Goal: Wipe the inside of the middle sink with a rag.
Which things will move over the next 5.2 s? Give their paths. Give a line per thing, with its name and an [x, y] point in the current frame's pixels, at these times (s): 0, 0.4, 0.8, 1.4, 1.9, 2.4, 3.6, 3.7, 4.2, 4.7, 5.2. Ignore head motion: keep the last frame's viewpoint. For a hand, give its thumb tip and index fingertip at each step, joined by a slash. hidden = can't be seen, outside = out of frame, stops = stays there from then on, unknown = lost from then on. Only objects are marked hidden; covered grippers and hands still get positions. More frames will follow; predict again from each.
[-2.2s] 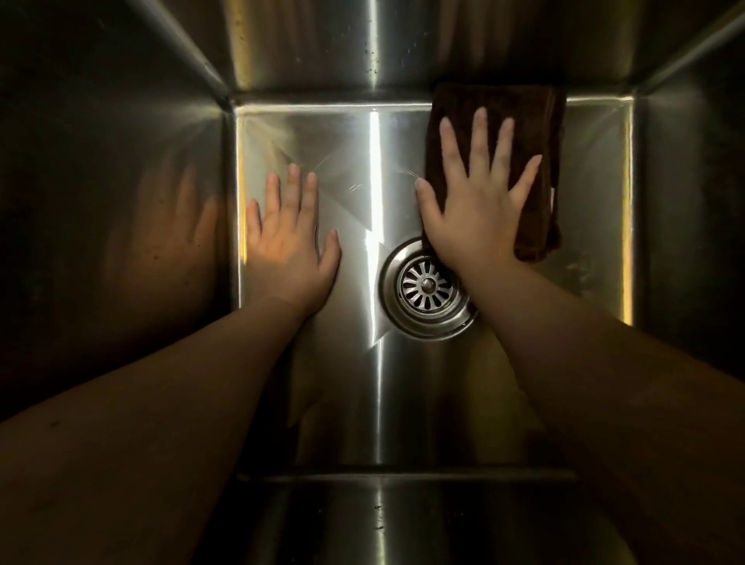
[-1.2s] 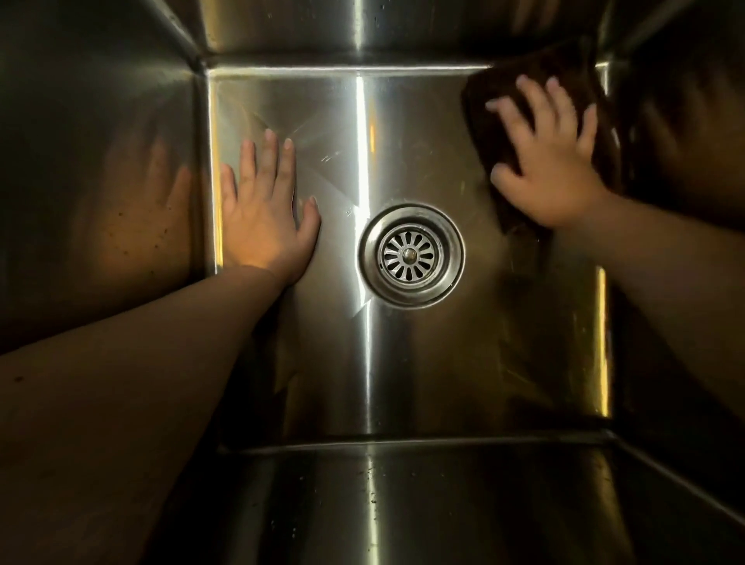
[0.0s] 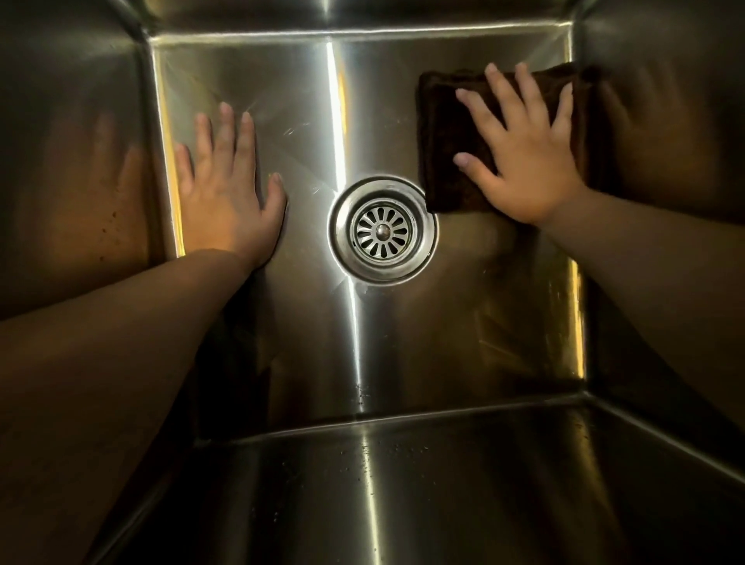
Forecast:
dark brown folded rag: [501, 140] [524, 294] [517, 300] [519, 354] [413, 373] [418, 370] [225, 222] [222, 182] [277, 156] [340, 116] [335, 116]
left hand: [272, 174]/[240, 114] [274, 172]/[239, 112] [273, 173]/[240, 112] [271, 171]/[239, 110] [273, 173]/[242, 114] [441, 375]/[481, 327] [251, 206]/[212, 148] [249, 162]/[208, 104] [323, 139]/[287, 76] [331, 96]/[299, 30] [254, 211]/[221, 160]
right hand: [457, 156]/[464, 94] [481, 324]/[484, 257] [491, 321]/[498, 253] [482, 387]/[491, 308] [367, 397]/[370, 322] [493, 251]/[512, 179] [467, 251]/[498, 184] [468, 249]/[500, 182] [472, 250]/[503, 183] [469, 249]/[500, 180] [339, 193]/[316, 128]

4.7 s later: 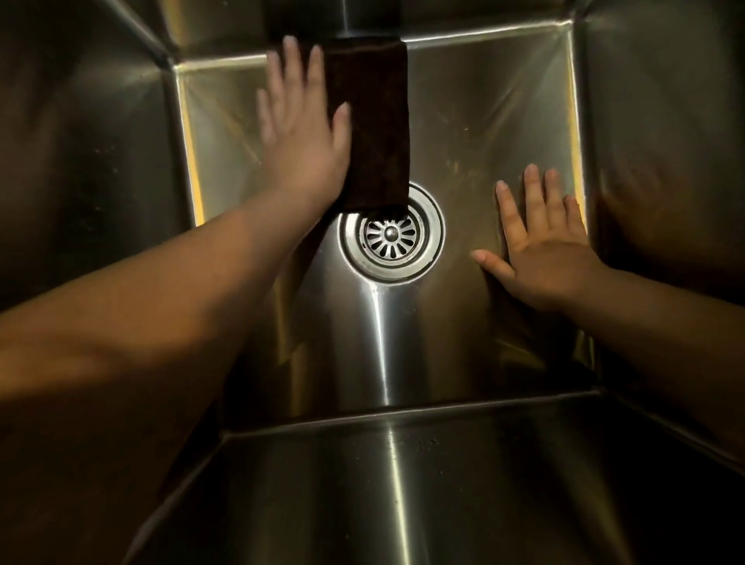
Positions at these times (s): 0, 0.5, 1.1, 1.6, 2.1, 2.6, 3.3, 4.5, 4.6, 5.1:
dark brown folded rag: [347, 126] [342, 126] [411, 129] [414, 133] [413, 132] [456, 157] [468, 183] [424, 293] [406, 301] [365, 297]
left hand: [337, 107]/[307, 49] [270, 218]/[240, 172] stops
right hand: [476, 247]/[505, 179] [348, 198]/[325, 138] [408, 207]/[414, 146] [439, 203]/[397, 184] [422, 212]/[394, 199] [429, 230]/[416, 212] [431, 239]/[406, 219] [416, 321]/[384, 272] [391, 328]/[374, 271] [367, 322]/[353, 261]

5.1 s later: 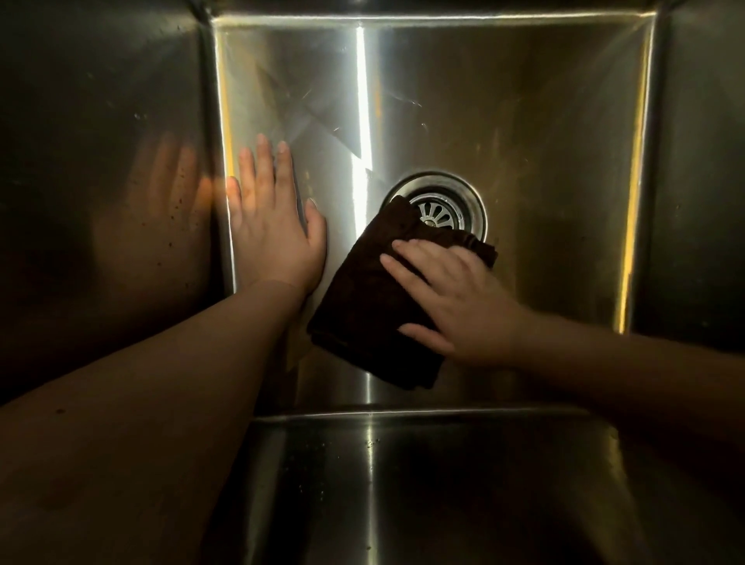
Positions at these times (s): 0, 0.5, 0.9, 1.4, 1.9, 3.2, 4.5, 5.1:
dark brown folded rag: [398, 294] [386, 284] [376, 257] [361, 225] [361, 202] [473, 166] [496, 206] [490, 237]
left hand: [306, 199]/[277, 143] [304, 197]/[277, 142] [294, 204]/[272, 150] [299, 228]/[272, 176] [404, 208]/[359, 147] [459, 190]/[490, 182] [326, 214]/[316, 156] [325, 214]/[317, 155]
right hand: [399, 320]/[388, 254] [403, 325]/[372, 257] [363, 305]/[364, 227] [414, 230]/[368, 191] [427, 192]/[410, 150] [523, 204]/[571, 141] [460, 268]/[451, 238] [448, 271]/[440, 237]

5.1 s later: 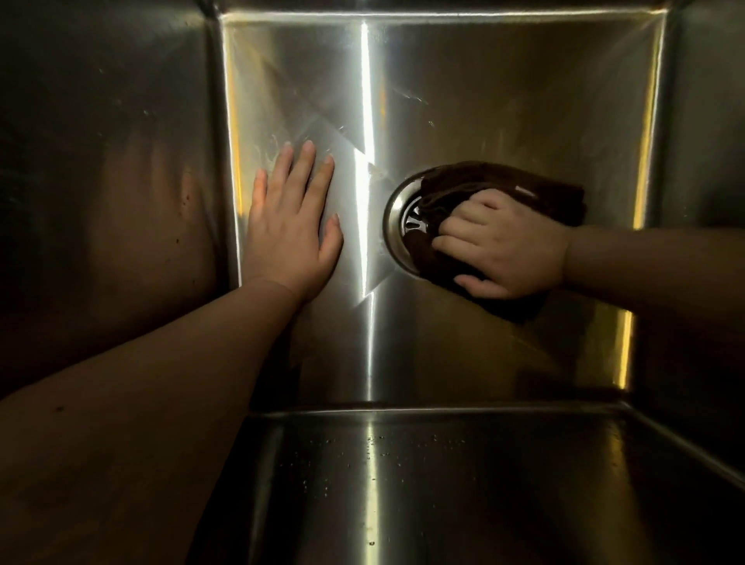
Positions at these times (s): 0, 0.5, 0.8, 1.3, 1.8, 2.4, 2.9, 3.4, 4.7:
dark brown folded rag: [495, 237] [423, 280] [419, 283] [394, 267] [392, 270] [350, 238] [329, 213] [302, 126] [530, 195]
left hand: [330, 213]/[323, 154] [328, 210]/[322, 153] [328, 211]/[320, 154] [324, 208]/[322, 156] [347, 214]/[332, 220] [282, 174]/[277, 148] [364, 220]/[343, 161] [331, 139]/[306, 79] [357, 172]/[343, 96]
right hand: [452, 270]/[445, 236] [388, 248]/[413, 229] [432, 297]/[418, 232] [379, 262]/[399, 202] [421, 210]/[399, 180] [383, 175]/[378, 147] [424, 245]/[405, 192] [427, 184]/[423, 117] [509, 207]/[552, 153]

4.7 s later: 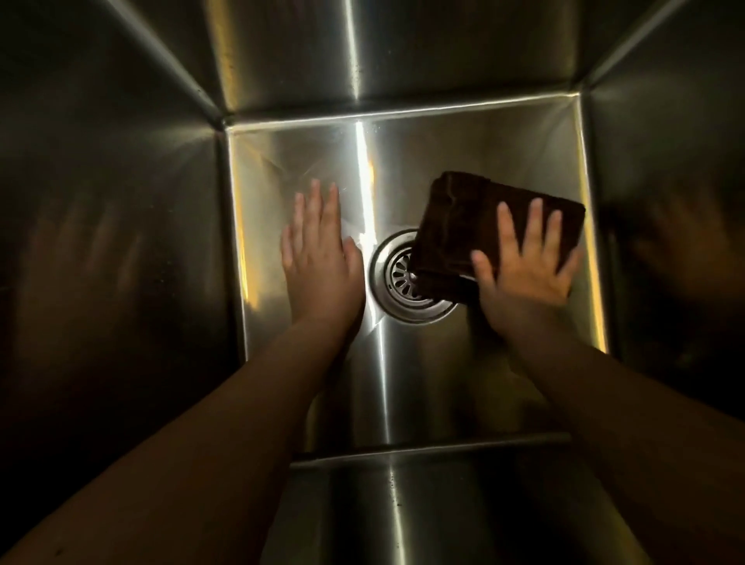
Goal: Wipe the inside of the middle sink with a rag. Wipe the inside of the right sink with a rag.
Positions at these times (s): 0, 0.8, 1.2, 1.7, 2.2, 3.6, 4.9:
dark brown folded rag: [495, 242] [516, 259] [504, 234] [505, 242] [492, 265] hidden outside
left hand: [342, 237]/[325, 181] [371, 266]/[361, 213] [461, 259]/[469, 203] [477, 253]/[489, 191] [458, 283]/[479, 227] unknown
right hand: [478, 254]/[507, 207] [488, 272]/[523, 223] [488, 261]/[503, 209] [530, 279]/[530, 217] [525, 286]/[525, 237] unknown

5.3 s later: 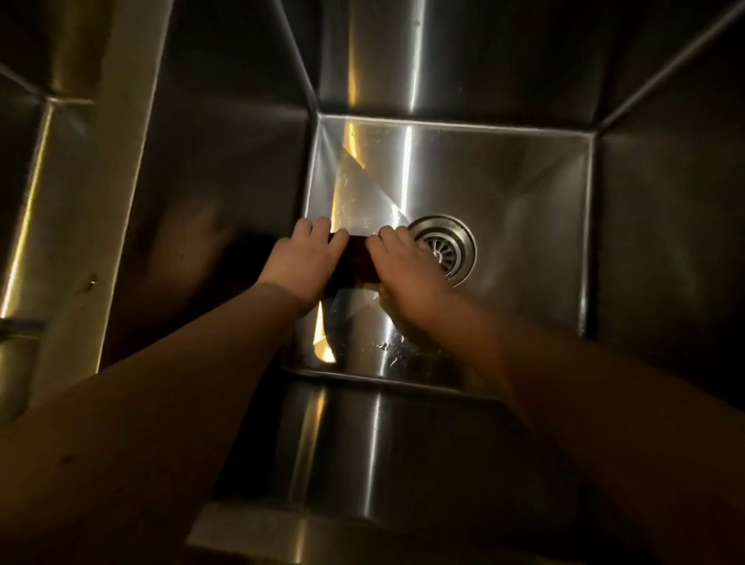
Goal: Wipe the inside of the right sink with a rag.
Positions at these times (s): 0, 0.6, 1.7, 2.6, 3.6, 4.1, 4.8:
dark brown folded rag: [355, 262] [364, 274] [358, 247] [361, 222] [352, 228] [360, 164] [392, 190]
left hand: [315, 266]/[333, 229] [340, 252]/[340, 246] [357, 248]/[358, 216] [360, 226]/[355, 183] [387, 238]/[372, 199] [397, 161]/[375, 126] [434, 194]/[414, 158]
right hand: [384, 278]/[369, 244] [392, 262]/[379, 244] [391, 238]/[393, 212] [383, 252]/[386, 205] [490, 266]/[510, 227] stops

